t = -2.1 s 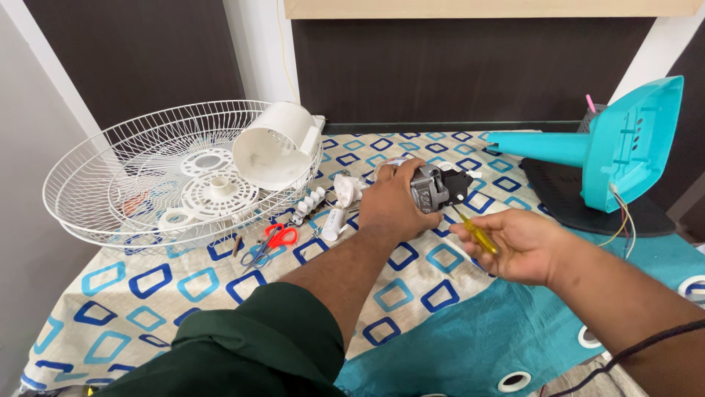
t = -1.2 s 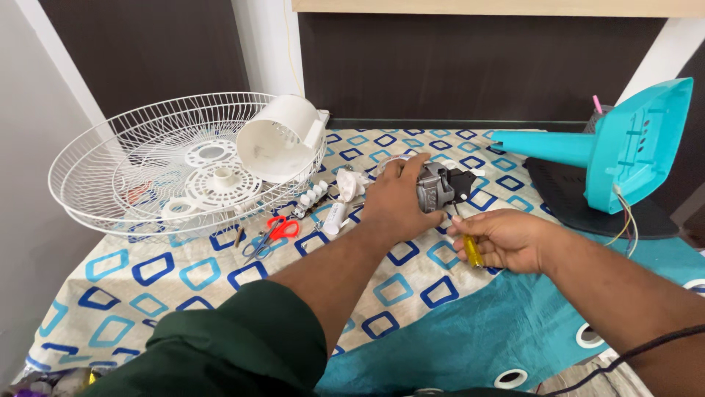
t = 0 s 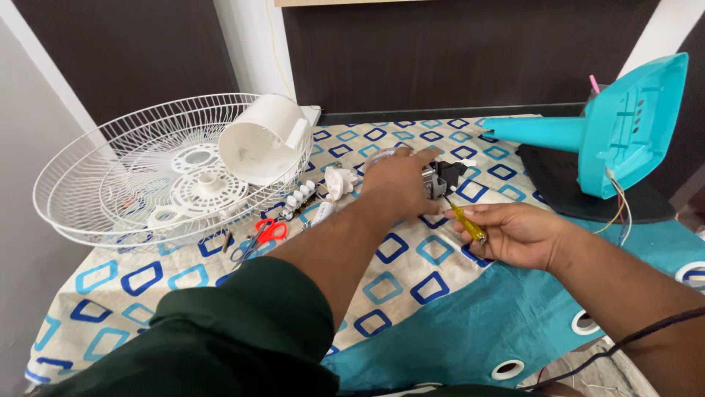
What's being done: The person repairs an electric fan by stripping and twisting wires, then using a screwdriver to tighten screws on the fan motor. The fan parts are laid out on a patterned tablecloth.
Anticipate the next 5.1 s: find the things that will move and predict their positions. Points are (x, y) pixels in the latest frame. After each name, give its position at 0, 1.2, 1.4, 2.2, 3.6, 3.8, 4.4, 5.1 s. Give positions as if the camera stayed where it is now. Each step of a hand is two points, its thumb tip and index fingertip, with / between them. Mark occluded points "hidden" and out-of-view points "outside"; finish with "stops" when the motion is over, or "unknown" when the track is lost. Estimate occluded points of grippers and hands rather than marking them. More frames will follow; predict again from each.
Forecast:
yellow-handled screwdriver: (465, 219) (468, 196) (472, 193) (461, 190) (469, 197) (485, 209) (502, 216) (524, 224)
right hand: (471, 210)/(453, 215) (465, 198)/(483, 194) (467, 198)/(478, 197) (458, 186)/(479, 172) (471, 206)/(477, 182) (485, 217)/(490, 205) (452, 181)/(446, 190) (442, 189)/(444, 197)

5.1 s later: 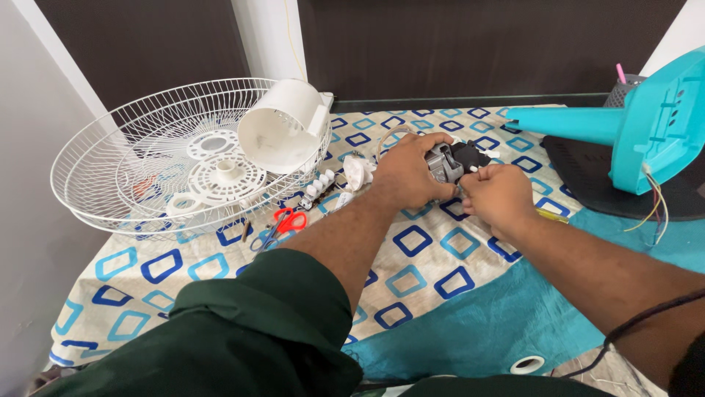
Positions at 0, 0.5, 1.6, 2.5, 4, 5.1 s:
yellow-handled screwdriver: (546, 214) (546, 214) (482, 213) (487, 207) (500, 203) (496, 186)
right hand: (463, 177)/(465, 186) (466, 185)/(470, 189) (491, 210)/(468, 221) (500, 206)/(469, 214) (504, 195)/(496, 214) (488, 194)/(498, 184)

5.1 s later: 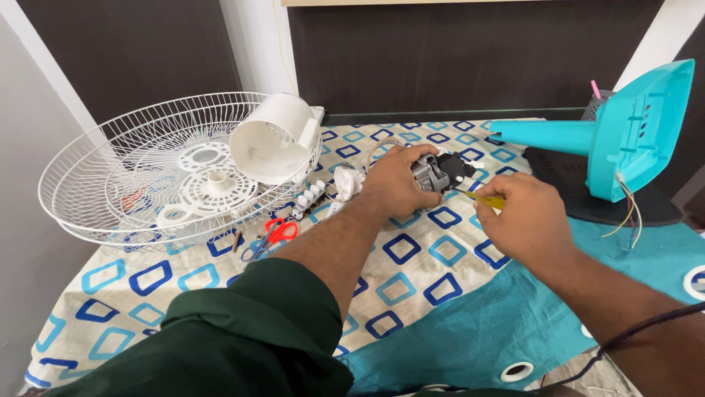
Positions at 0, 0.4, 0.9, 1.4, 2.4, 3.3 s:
right hand: (474, 207)/(483, 197) (476, 202)/(481, 191) (476, 202)/(497, 181) (470, 201)/(493, 174) (473, 199)/(488, 168) (476, 200)/(492, 174)

